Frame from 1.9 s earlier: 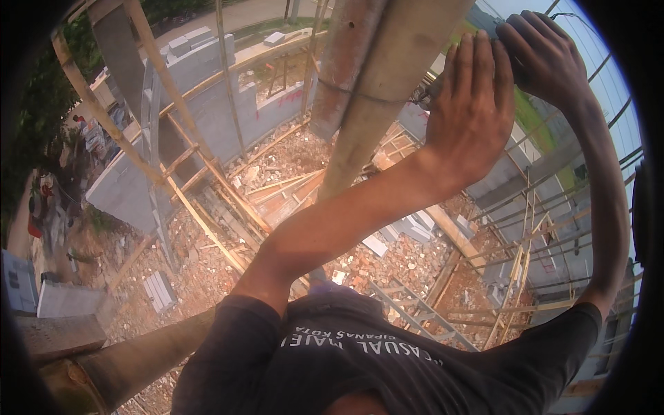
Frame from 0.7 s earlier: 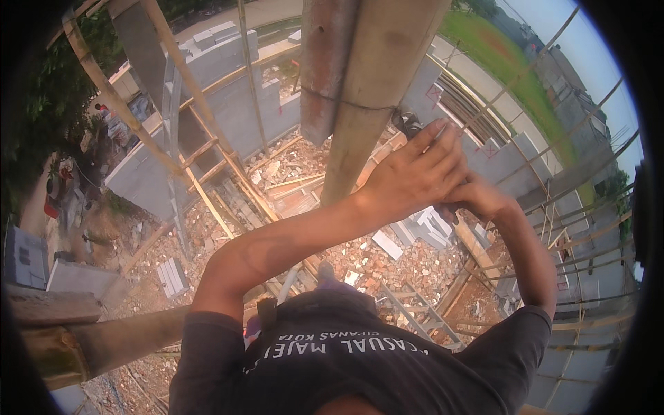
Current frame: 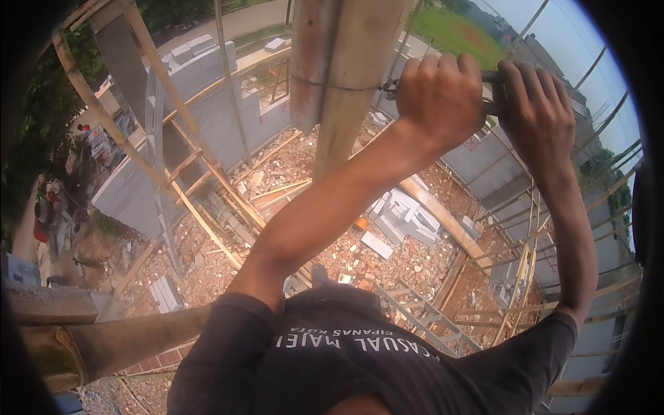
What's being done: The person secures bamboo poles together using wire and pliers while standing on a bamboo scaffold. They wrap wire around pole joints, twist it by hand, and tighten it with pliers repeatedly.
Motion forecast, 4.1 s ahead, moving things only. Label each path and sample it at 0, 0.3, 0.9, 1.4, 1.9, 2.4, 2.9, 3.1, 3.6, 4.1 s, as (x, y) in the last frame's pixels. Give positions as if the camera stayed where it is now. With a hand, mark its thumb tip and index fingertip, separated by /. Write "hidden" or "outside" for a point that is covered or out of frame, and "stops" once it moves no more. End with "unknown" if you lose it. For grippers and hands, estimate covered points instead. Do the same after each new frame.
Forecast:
black pliers with orange bands: (456, 91) (462, 70) (450, 63) (450, 61) (443, 56) (457, 57) (435, 117) (437, 121) (444, 102) (435, 105)
length of tie wire: hidden (591, 70) (553, 11) outside outside (579, 37) hidden hidden hidden hidden
left hand: (465, 85)/(460, 78) (457, 83)/(457, 45) (428, 162)/(434, 145) (415, 158)/(421, 141) (434, 171)/(443, 154) (470, 99)/(476, 60) (463, 122)/(463, 105) (460, 119)/(453, 120) (460, 100)/(455, 102) (467, 120)/(464, 109)
right hand: (510, 84)/(508, 67) (494, 48)/(489, 31) (474, 21)/(471, 10) (474, 17)/(463, 2) (460, 4)/outside (485, 39)/(487, 28) (466, 152)/(469, 154) (463, 159)/(462, 154) (477, 111)/(485, 96) (464, 131)/(468, 123)

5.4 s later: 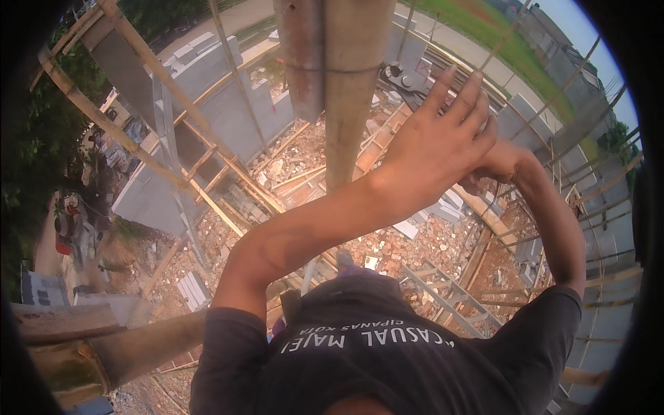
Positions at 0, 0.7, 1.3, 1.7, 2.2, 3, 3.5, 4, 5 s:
black pliers with orange bands: (436, 116) (433, 94) (418, 143) (373, 189) (337, 212) (340, 236) (346, 200) (341, 241) outside
length of tie wire: (496, 195) (465, 208) (437, 220) (380, 255) hidden hidden hidden hidden (378, 373)
left hand: (464, 146)/(476, 126) (460, 110)/(454, 104) (434, 154)/(454, 132) (368, 189)/(353, 176) (316, 203)/(314, 205) (287, 235)/(284, 231) (342, 278)/(346, 268) outside/(457, 410) outside
right hand: (447, 168)/(450, 164) (464, 126)/(470, 107) (413, 186)/(414, 184) (374, 209)/(362, 223) (338, 235)/(333, 238) (342, 225)/(337, 220) (352, 190)/(345, 175) (327, 221)/(325, 210) unknown

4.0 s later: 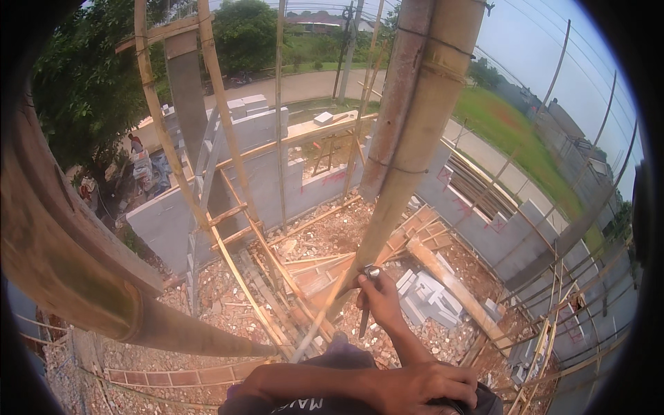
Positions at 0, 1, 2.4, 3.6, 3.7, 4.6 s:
black pliers with orange bands: (367, 296) (497, 129) (422, 121) (429, 129) (436, 132) (346, 276)
length of tie wire: hidden (411, 359) (398, 347) (399, 332) (383, 343) (233, 346)
left hand: outside/(469, 411) outside outside outside/(465, 410) (468, 402)/(466, 388) outside
right hand: (361, 277)/(358, 270) (532, 85)/(513, 88) (432, 63)/(440, 45) (432, 100)/(442, 95) (427, 114)/(438, 105) (338, 282)/(339, 279)

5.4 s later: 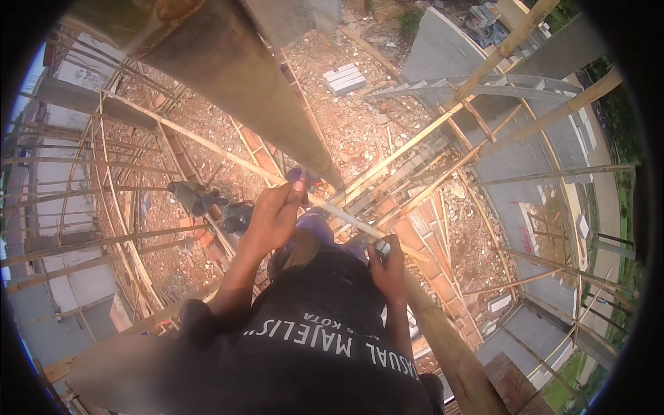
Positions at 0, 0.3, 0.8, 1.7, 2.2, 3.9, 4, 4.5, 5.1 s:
black pliers with orange bands: (382, 252) (392, 242) (412, 238) (513, 171) hidden hidden hidden hidden hidden
length of tie wire: hidden hidden hidden hidden (309, 245) (304, 251) (303, 250) (229, 143) (443, 65)
left hand: (296, 182)/(298, 202) (381, 212)/(378, 237) (413, 214)/(428, 217) (337, 190)/(358, 206) (290, 188)/(314, 203) (289, 200)/(319, 206) (285, 202)/(317, 205) (112, 136)/(138, 76) (69, 60)/(80, 24)
right hand: (369, 247)/(372, 246) (373, 235)/(369, 234) (396, 225)/(400, 220) (553, 177)/(548, 158) unknown

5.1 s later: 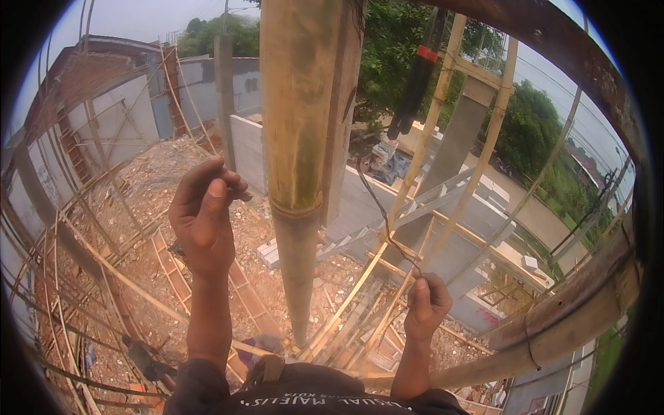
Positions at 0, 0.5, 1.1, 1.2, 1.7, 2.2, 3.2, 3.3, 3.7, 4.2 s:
length of tie wire: (385, 220) (358, 197) (356, 183) (357, 186) (377, 211) (407, 191) (330, 164) (330, 161) (347, 176) (362, 167)
left hand: (217, 182)/(223, 158) (291, 176)/(300, 172) (280, 159)/(287, 147) (278, 161)/(284, 149) (279, 164)/(284, 152) (276, 142)/(282, 141) (195, 142)/(207, 139) (176, 146)/(190, 143) (166, 184)/(189, 172) (220, 227)/(223, 205)
right hand: (419, 280)/(413, 276) (394, 231)/(393, 225) (379, 209)/(379, 203) (380, 217)/(380, 211) (420, 258)/(418, 252) (435, 249)/(433, 247) (397, 205)/(395, 198) (389, 204)/(387, 193) (428, 233)/(429, 232) (397, 272)/(393, 256)

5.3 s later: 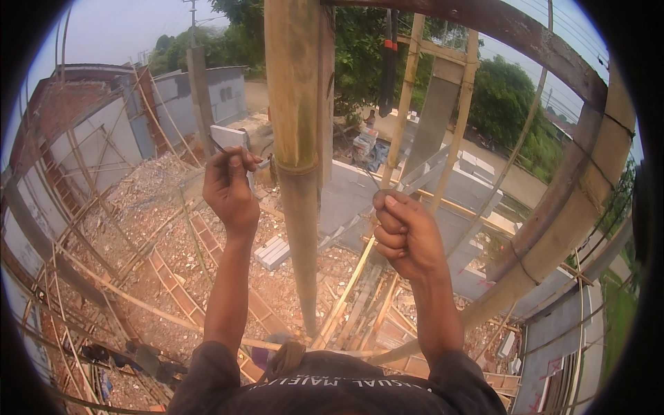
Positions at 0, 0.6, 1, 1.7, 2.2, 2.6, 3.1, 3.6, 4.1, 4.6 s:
length of tie wire: (322, 156) (328, 154) (315, 167) (309, 159) (305, 159) (299, 152) (301, 149) (302, 152) (296, 177) (292, 157)
left hand: (237, 157)/(239, 150) (320, 170)/(325, 154) (317, 168)/(319, 156) (301, 163)/(298, 155) (293, 163)/(290, 157) (294, 157)/(289, 151) (289, 154)/(285, 146) (287, 156)/(280, 150) (283, 174)/(280, 168) (281, 159)/(276, 150)
right hand: (391, 197)/(378, 206) (312, 210)/(299, 220) (323, 216)/(327, 207) (339, 171)/(342, 169) (341, 173)/(344, 168) (333, 164)/(335, 152) (328, 146)/(323, 129) (333, 145)/(335, 137) (333, 155)/(336, 148) (333, 144)/(337, 136)

